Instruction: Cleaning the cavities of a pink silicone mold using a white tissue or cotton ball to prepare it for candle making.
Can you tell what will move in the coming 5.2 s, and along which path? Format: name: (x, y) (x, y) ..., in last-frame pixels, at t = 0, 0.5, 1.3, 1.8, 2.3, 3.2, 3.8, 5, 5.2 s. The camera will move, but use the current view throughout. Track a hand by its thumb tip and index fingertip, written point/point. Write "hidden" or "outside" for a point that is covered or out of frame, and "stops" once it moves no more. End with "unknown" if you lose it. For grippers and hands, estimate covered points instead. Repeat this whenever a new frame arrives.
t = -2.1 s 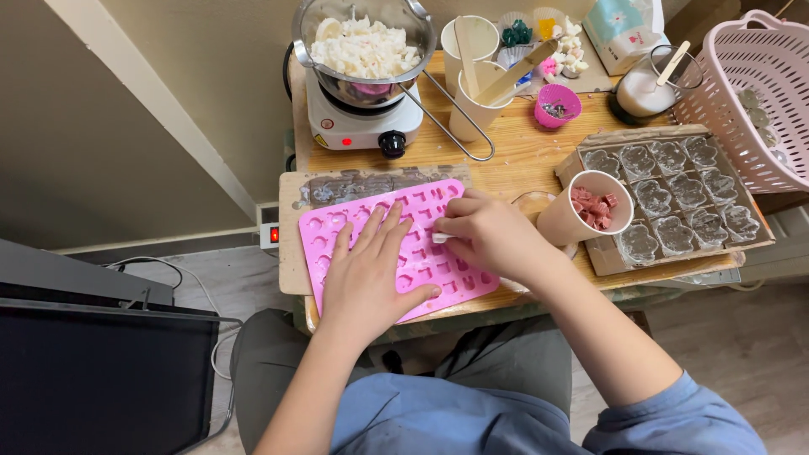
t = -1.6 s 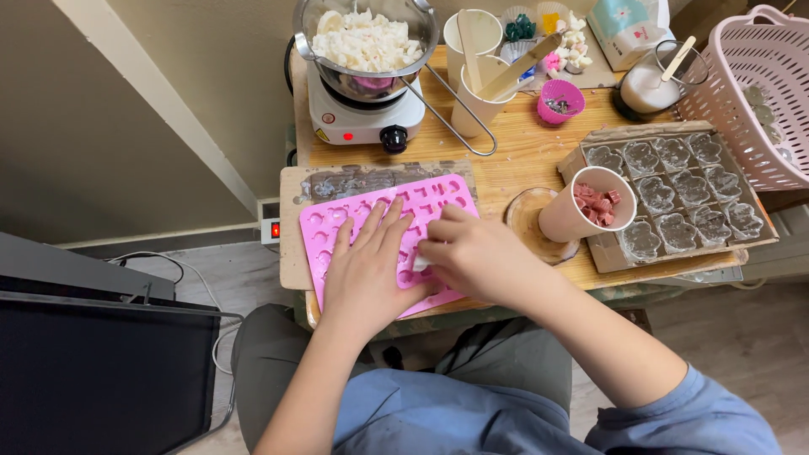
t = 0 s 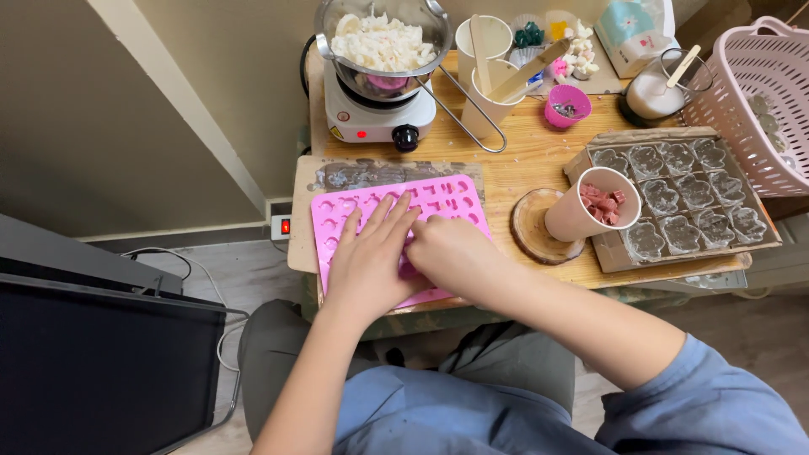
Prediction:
white tissue wad: (426, 241) (441, 226) (480, 264) (460, 277) (467, 275) (430, 217) (448, 193) (421, 196) (424, 202)
left hand: (427, 282)/(414, 209) (439, 279)/(411, 205) (439, 271)/(414, 205) (439, 276)/(412, 205) (439, 275)/(409, 206) (438, 253)/(405, 185) (442, 254)/(404, 185) (439, 254)/(407, 192) (440, 255)/(410, 191)
right hand: (432, 257)/(432, 249) (437, 238)/(449, 234) (486, 273)/(475, 257) (482, 291)/(481, 280) (469, 282)/(488, 271) (446, 224)/(434, 209) (453, 204)/(450, 187) (441, 199)/(437, 195) (446, 206)/(442, 205)

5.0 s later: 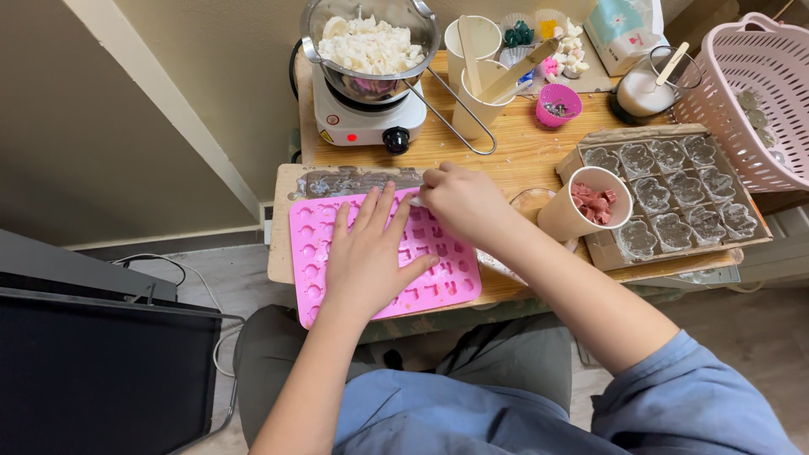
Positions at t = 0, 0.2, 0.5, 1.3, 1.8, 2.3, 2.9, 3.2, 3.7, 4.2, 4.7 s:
white tissue wad: (416, 201) (418, 206) (418, 192) (454, 233) (457, 225) (466, 185) (452, 189) (446, 191) (443, 206) (441, 221) (453, 208)
left hand: (434, 260)/(402, 197) (435, 261)/(404, 196) (436, 260)/(403, 195) (440, 232)/(435, 199) (444, 235)/(434, 220) (437, 229)/(417, 194) (439, 260)/(405, 194) (446, 259)/(406, 192) (444, 260)/(404, 190) stops
right hand: (435, 204)/(432, 199) (441, 211)/(437, 210) (432, 199)/(439, 193) (445, 230)/(451, 215) (455, 237)/(451, 208) (461, 191)/(466, 177) (445, 213)/(443, 202) (448, 198)/(449, 187) (432, 226)/(433, 218) (446, 231)/(442, 217) (454, 224)/(457, 214)

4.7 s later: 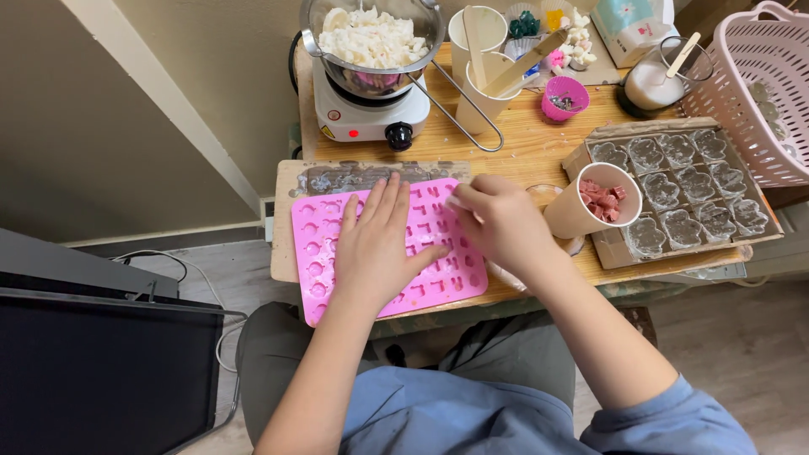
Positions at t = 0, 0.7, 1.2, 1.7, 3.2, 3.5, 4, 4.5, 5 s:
white tissue wad: (453, 201) hidden hidden (463, 175) (440, 220) (445, 212) (451, 198) (457, 238) (476, 204)
left hand: (441, 252)/(400, 181) (444, 254)/(399, 183) (439, 251)/(404, 187) (443, 252)/(399, 182) (451, 262)/(403, 182) (438, 261)/(402, 183) (445, 261)/(403, 181) (454, 272)/(430, 192) (452, 284)/(425, 191)
right hand: (455, 217)/(457, 207) (440, 208)/(432, 200) (424, 201)/(428, 196) (452, 184)/(462, 172) (459, 230)/(441, 209) (452, 239)/(440, 225) (448, 210)/(464, 209) (471, 251)/(457, 235) (482, 210)/(482, 201)

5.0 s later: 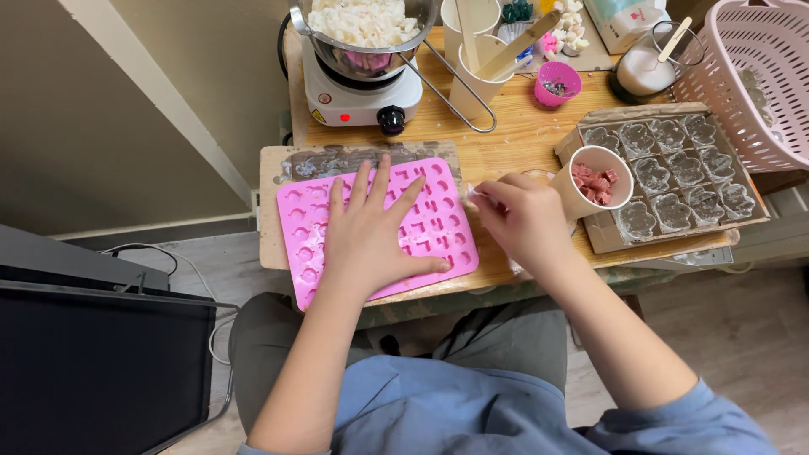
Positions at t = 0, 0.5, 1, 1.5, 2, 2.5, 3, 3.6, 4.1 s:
white tissue wad: (473, 193) (464, 221) (455, 251) (459, 249) (464, 247) (468, 246) (463, 250) (457, 254) (498, 216)
left hand: (447, 273)/(421, 179) (429, 242)/(424, 180) (426, 233)/(419, 178) (434, 281)/(429, 203) (440, 280)/(430, 203) (437, 253)/(435, 201) stops
right hand: (478, 199)/(478, 190) (461, 264)/(449, 246) (469, 256)/(458, 238) (458, 273)/(448, 257) (444, 254)/(460, 245) (472, 250)/(475, 241) (459, 245)/(474, 239) (449, 262)/(464, 254) (492, 216)/(502, 218)

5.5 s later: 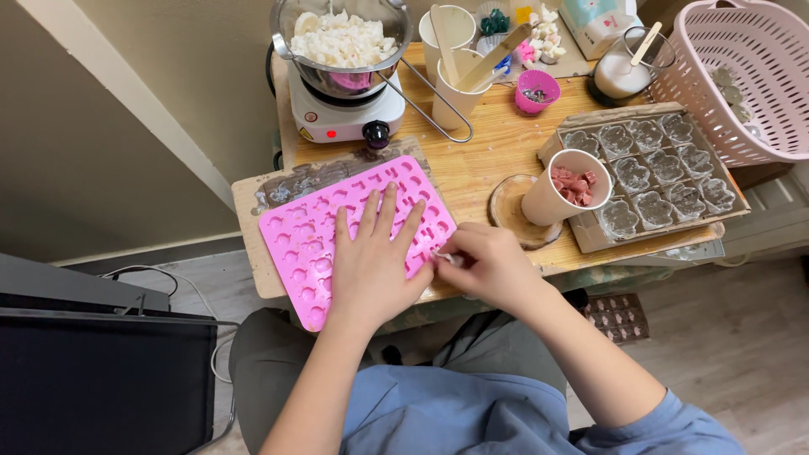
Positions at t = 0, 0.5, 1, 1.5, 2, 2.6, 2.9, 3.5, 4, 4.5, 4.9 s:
pink silicone mold: (360, 240) (363, 241) (363, 240) (364, 238) (360, 240) (361, 240) (379, 264) (375, 266) (380, 229) (375, 228) (372, 228)
white tissue wad: (446, 258) (450, 258) (450, 251) (472, 239) (461, 245) (456, 229) (475, 233) (472, 234) (468, 199) (314, 219) (337, 185)
wax-stained beige board: (341, 216) (341, 216) (341, 216) (341, 216) (341, 216) (342, 217) (358, 238) (354, 241) (359, 224) (352, 222) (352, 222)
left hand: (431, 263)/(419, 200) (432, 266)/(422, 201) (429, 270)/(424, 200) (432, 268)/(422, 198) (368, 329)/(351, 242) (266, 247)/(241, 216) (277, 282)/(257, 248) (317, 335)/(312, 353) (315, 291)/(302, 297) (326, 261)/(299, 209) (330, 266)/(301, 214)
right hand: (440, 263)/(449, 254) (445, 263)/(454, 255) (438, 252)/(451, 247) (462, 237)/(476, 237) (460, 251)/(459, 239) (453, 235)/(450, 224) (472, 239)/(468, 228) (469, 239)/(466, 229) (465, 205)/(465, 194) (333, 228)/(316, 213) (345, 197)/(339, 185)

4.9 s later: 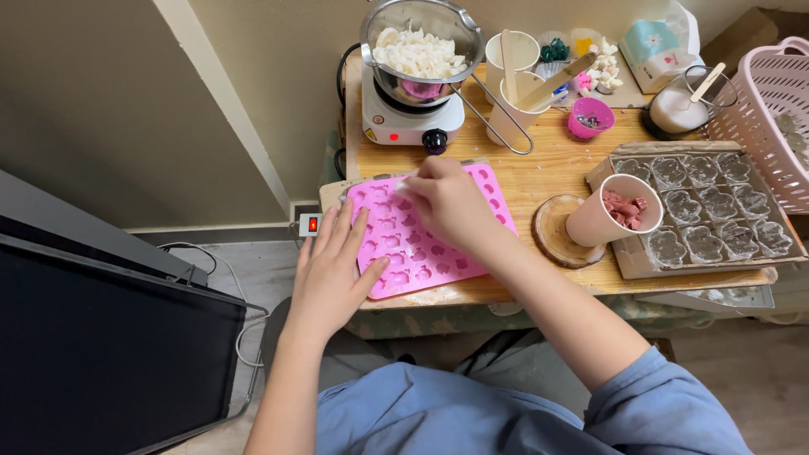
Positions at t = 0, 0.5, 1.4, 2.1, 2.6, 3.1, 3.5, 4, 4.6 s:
pink silicone mold: (431, 230) (433, 234) (432, 232) (438, 229) (439, 228) (446, 232) (441, 220) stops
white tissue wad: (402, 187) (406, 190) (411, 176) hidden hidden (412, 245) (442, 213) (417, 240) (434, 213)
left hand: (387, 261)/(365, 211) (388, 263)/(364, 212) (389, 262)/(364, 213) (392, 239)/(374, 190) (386, 231)/(378, 188) (395, 234)/(381, 191) (409, 240)/(374, 184) (422, 273)/(370, 191) (423, 273)/(370, 191)
right hand: (407, 199)/(403, 187) (414, 200)/(410, 190) (417, 190)/(422, 181) (403, 225)/(401, 213) (414, 207)/(394, 193) (423, 259)/(420, 246) (447, 221)/(457, 219) (422, 252)/(433, 247) (437, 227)/(445, 222)

